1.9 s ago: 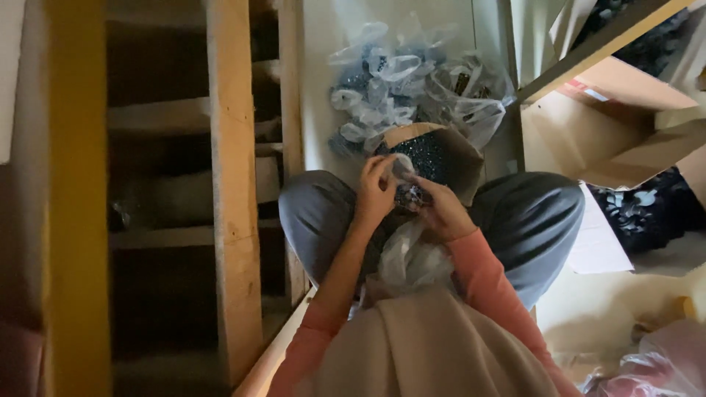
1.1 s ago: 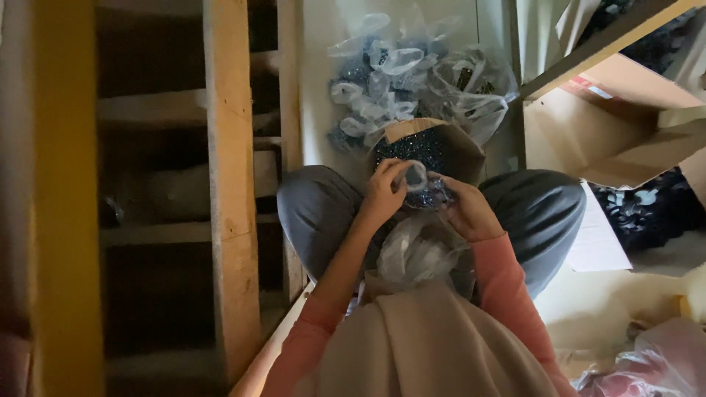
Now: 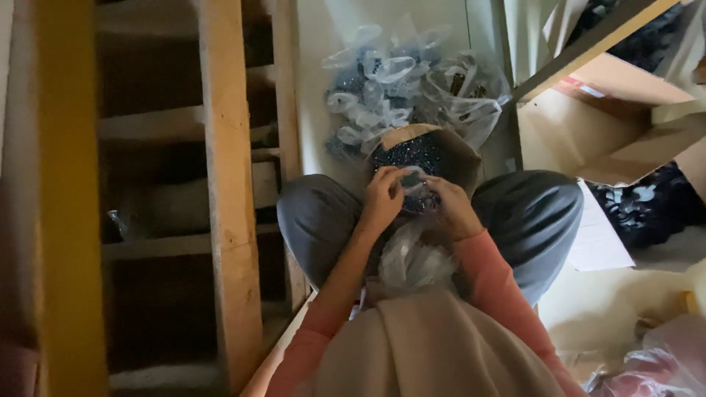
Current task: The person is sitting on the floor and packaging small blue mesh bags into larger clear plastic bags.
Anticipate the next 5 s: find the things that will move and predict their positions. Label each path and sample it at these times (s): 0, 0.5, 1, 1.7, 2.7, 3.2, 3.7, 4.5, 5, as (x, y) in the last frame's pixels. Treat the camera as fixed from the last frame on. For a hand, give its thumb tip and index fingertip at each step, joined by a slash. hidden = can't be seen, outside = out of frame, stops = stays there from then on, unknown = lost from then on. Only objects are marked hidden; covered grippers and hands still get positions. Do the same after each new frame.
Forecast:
right hand: (424, 192)/(425, 175) (423, 188)/(416, 176) (427, 180)/(419, 176) (437, 177)/(421, 166) (428, 175)/(419, 156) (447, 179)/(430, 177) (432, 176)/(418, 177) (435, 174)/(420, 169) (424, 182)/(419, 168)

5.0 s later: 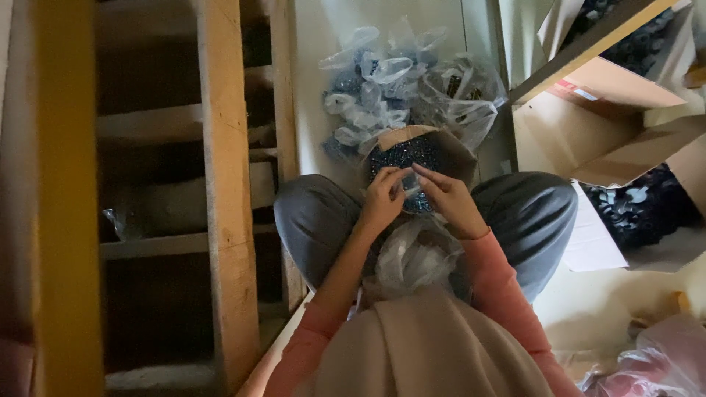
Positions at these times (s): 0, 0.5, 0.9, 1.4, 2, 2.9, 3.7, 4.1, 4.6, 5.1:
right hand: (421, 181)/(416, 168) (440, 187)/(433, 173) (433, 179)/(428, 158) (441, 181)/(433, 165) (443, 192)/(436, 174) (448, 179)/(440, 169) (419, 182)/(412, 165) (450, 182)/(439, 173) (421, 169)/(414, 182) (428, 170)/(419, 173)

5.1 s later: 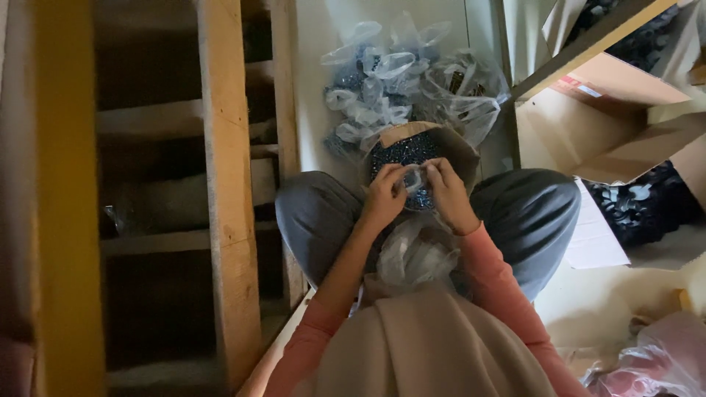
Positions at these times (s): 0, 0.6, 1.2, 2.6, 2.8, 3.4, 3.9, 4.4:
left hand: (400, 183)/(411, 168) (401, 186)/(412, 168) (399, 183)/(412, 168) (395, 173)/(394, 170) (402, 182)/(396, 163) (398, 175)/(400, 172) (404, 170)/(406, 168) (401, 173)/(406, 170)
right hand: (432, 167)/(422, 169) (436, 177)/(431, 162) (426, 167)/(416, 168) (424, 180)/(416, 181) (419, 180)/(420, 175) (438, 173)/(434, 158) (420, 179)/(405, 165) (405, 181)/(398, 152)

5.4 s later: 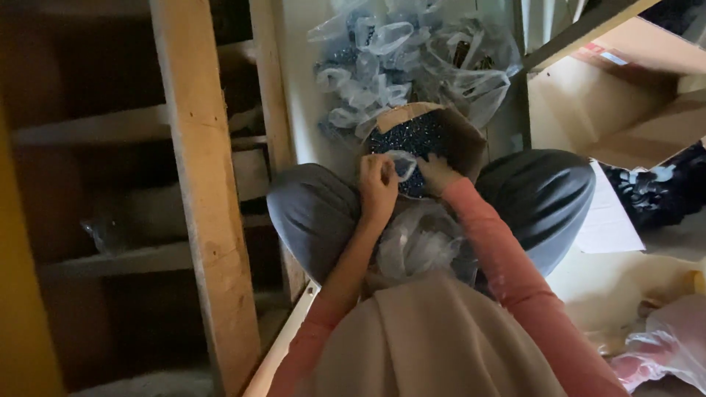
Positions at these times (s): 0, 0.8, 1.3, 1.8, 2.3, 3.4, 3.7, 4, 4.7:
handful of shiny blue beads: hidden hidden (443, 176) (447, 174) (441, 179) (435, 183) (433, 184) (429, 185) (437, 186)
left hand: (387, 165)/(389, 163) (387, 168)/(399, 158) (384, 168)/(394, 155) (387, 168)/(398, 156) (391, 170)/(402, 157) stops
right hand: (422, 192)/(417, 162) (418, 181)/(418, 168) (451, 169)/(441, 162) (449, 159)/(435, 156) (446, 169)/(431, 164) (414, 176)/(408, 158) (437, 175)/(432, 158) (437, 172)/(425, 167) (443, 170)/(433, 171)

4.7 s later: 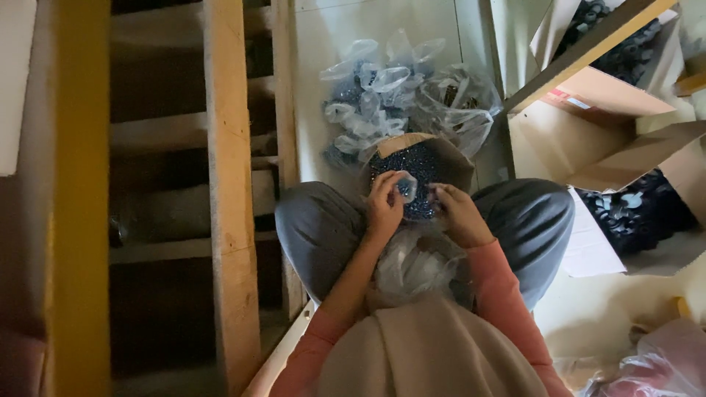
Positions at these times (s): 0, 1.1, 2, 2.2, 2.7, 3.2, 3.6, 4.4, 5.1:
small clear plastic bag: (406, 187) (406, 190) (406, 188) (407, 188) (404, 184) (396, 175) (396, 177) (395, 183) (404, 191)
handful of shiny blue beads: hidden hidden hidden hidden hidden hidden hidden (433, 187) (418, 190)
left hand: (393, 188)/(405, 173) (393, 189)/(402, 176) (393, 188)/(404, 174) (394, 188)/(406, 174) (392, 188)/(400, 169) (386, 182)/(393, 161) (386, 182)/(392, 162) (383, 186)/(390, 166) (397, 190)/(403, 175)
right hand: (439, 185)/(429, 187) (422, 182)/(410, 170) (424, 182)/(418, 164) (447, 183)/(438, 158) (424, 168)/(424, 150) (411, 216)/(407, 186) (400, 207)/(396, 193) (440, 179)/(429, 173) (412, 184)/(402, 173)

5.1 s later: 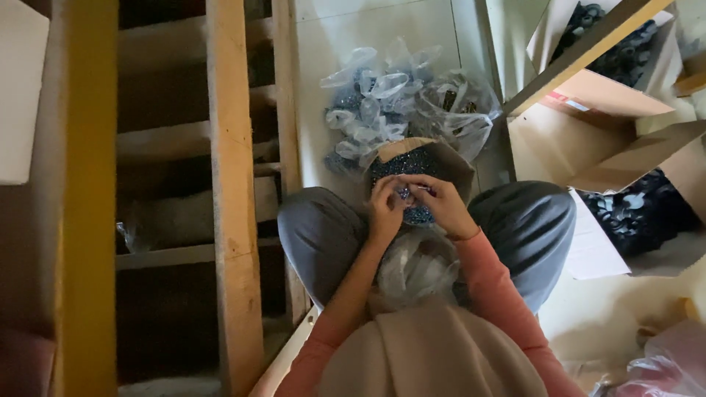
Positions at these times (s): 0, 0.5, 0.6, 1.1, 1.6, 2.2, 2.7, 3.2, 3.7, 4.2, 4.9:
handful of shiny blue beads: (417, 193) (426, 193) (427, 193) (436, 194) hidden hidden hidden hidden hidden hidden hidden
right hand: (411, 187)/(401, 176) (428, 176)/(417, 178) (417, 176)/(408, 175) (441, 175)/(426, 173) (415, 177)/(402, 182) (416, 179)/(415, 177) (436, 173)/(432, 166) (418, 188)/(411, 169) (419, 186)/(411, 173) (417, 181)/(420, 164) (421, 216)/(416, 199)

